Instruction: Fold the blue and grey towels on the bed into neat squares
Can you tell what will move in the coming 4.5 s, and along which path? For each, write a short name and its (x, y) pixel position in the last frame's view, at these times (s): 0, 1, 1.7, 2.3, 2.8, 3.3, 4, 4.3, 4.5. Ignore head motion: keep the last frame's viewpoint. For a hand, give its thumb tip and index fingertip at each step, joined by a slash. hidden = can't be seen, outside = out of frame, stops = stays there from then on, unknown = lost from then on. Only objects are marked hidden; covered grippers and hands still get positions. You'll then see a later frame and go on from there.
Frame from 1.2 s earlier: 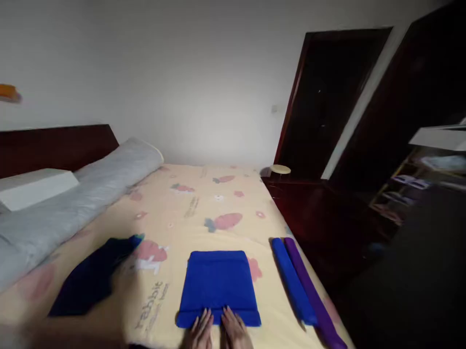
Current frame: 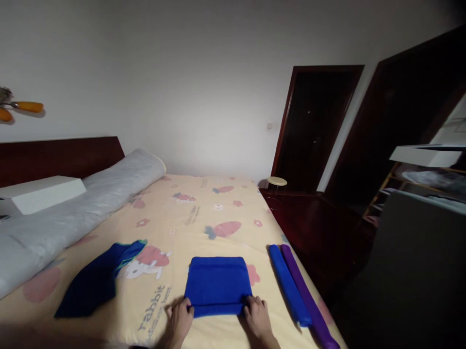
left hand: (187, 309)/(192, 308) (202, 300)/(208, 296) (202, 298)/(205, 288) (205, 293)/(205, 279) (212, 296)/(220, 278) (201, 280)/(204, 267) (199, 273)/(197, 263) (197, 268)/(196, 258) (207, 282)/(207, 267)
right hand: (247, 305)/(244, 302) (235, 306)/(227, 296) (235, 297)/(231, 290) (232, 290)/(232, 281) (215, 295)/(210, 280) (234, 279)/(233, 269) (231, 272)/(237, 263) (235, 268)/(238, 262) (231, 273)/(231, 262)

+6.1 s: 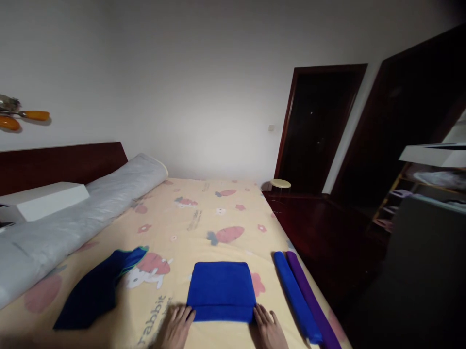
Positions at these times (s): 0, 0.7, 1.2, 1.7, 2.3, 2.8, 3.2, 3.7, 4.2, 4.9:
blue towel with white tag: (222, 292) (222, 292) (224, 305) (225, 309) (225, 304) stops
left hand: (183, 324)/(196, 310) (183, 320)/(190, 308) (185, 327)/(190, 320) (188, 330)/(193, 313) outside/(227, 327) (208, 340)/(214, 314) (196, 339)/(203, 310) (215, 347)/(224, 315) (200, 336)/(209, 309) (201, 333)/(204, 305)
right hand: (261, 327)/(251, 310) (259, 322)/(253, 312) (267, 331)/(261, 320) (270, 335)/(257, 313) (238, 333)/(233, 316) (236, 339)/(232, 314) (253, 335)/(253, 311) (232, 341)/(225, 314) (254, 336)/(243, 311) (249, 332)/(245, 307)

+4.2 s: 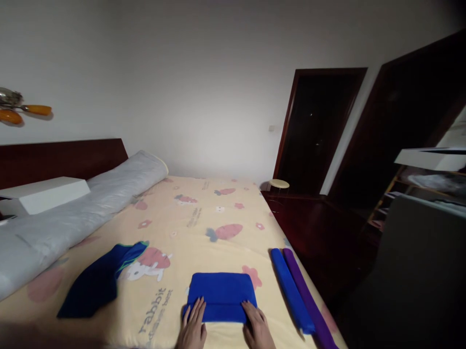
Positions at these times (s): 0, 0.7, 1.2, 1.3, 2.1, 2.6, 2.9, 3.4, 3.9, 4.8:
left hand: (198, 325)/(207, 301) (199, 323)/(203, 297) (198, 318)/(205, 301) (197, 318)/(203, 301) (209, 316)/(210, 301) (211, 313)/(218, 297) (209, 306)/(209, 292) (205, 302)/(210, 289) (200, 323)/(210, 303) (195, 309)/(202, 293)
right hand: (250, 326)/(240, 303) (245, 322)/(242, 299) (251, 323)/(241, 305) (251, 324)/(242, 307) (230, 319)/(228, 300) (223, 310)/(218, 299) (228, 303)/(229, 292) (238, 303)/(235, 292) (243, 323)/(235, 301) (240, 313)/(234, 292)

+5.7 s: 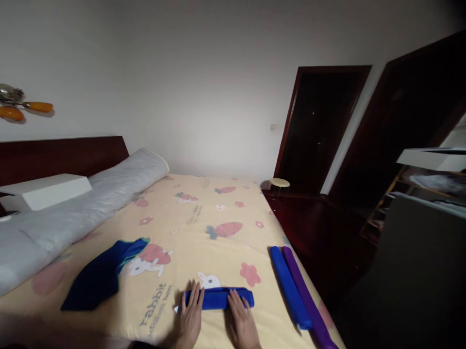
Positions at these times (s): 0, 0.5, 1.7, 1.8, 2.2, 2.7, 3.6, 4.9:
blue towel with white tag: (217, 299) (217, 295) (216, 293) (215, 293) (214, 293) (215, 292) (226, 305) (273, 256)
left hand: (194, 309)/(204, 287) (207, 305)/(215, 288) (206, 301)/(216, 281) (204, 301)/(210, 281) (188, 301)/(195, 282) (177, 305)/(191, 286) (222, 339)/(222, 321) outside/(226, 324)
right hand: (232, 315)/(227, 295) (227, 309)/(221, 291) (221, 303)/(214, 282) (224, 301)/(220, 281) (238, 300)/(233, 281) (247, 294)/(237, 282) (226, 295)/(228, 282) (286, 237)/(284, 231)

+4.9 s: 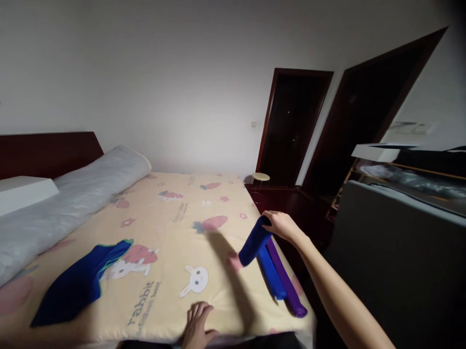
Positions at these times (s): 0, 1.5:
blue towel with white tag: (254, 241) (272, 255)
right hand: (264, 224)/(263, 219) (272, 282)/(279, 264)

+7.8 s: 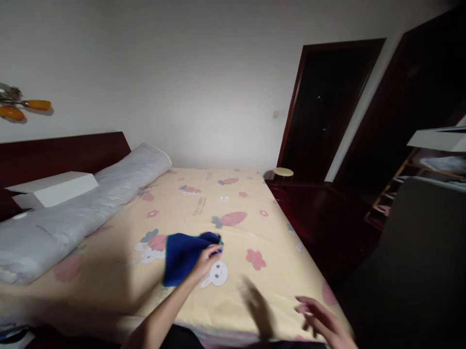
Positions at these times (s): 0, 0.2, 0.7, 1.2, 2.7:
dark blue cloth with green trim: (186, 257) (226, 268) (229, 273) (229, 268) (243, 289)
left hand: (218, 255)/(221, 247) (255, 289)/(260, 275) (255, 302)/(264, 295) (255, 294)/(262, 281) (212, 258)/(208, 260)
right hand: (295, 308)/(285, 293) (265, 296)/(260, 272) (262, 298)/(256, 291) (270, 290)/(267, 294) (280, 278)/(280, 285)

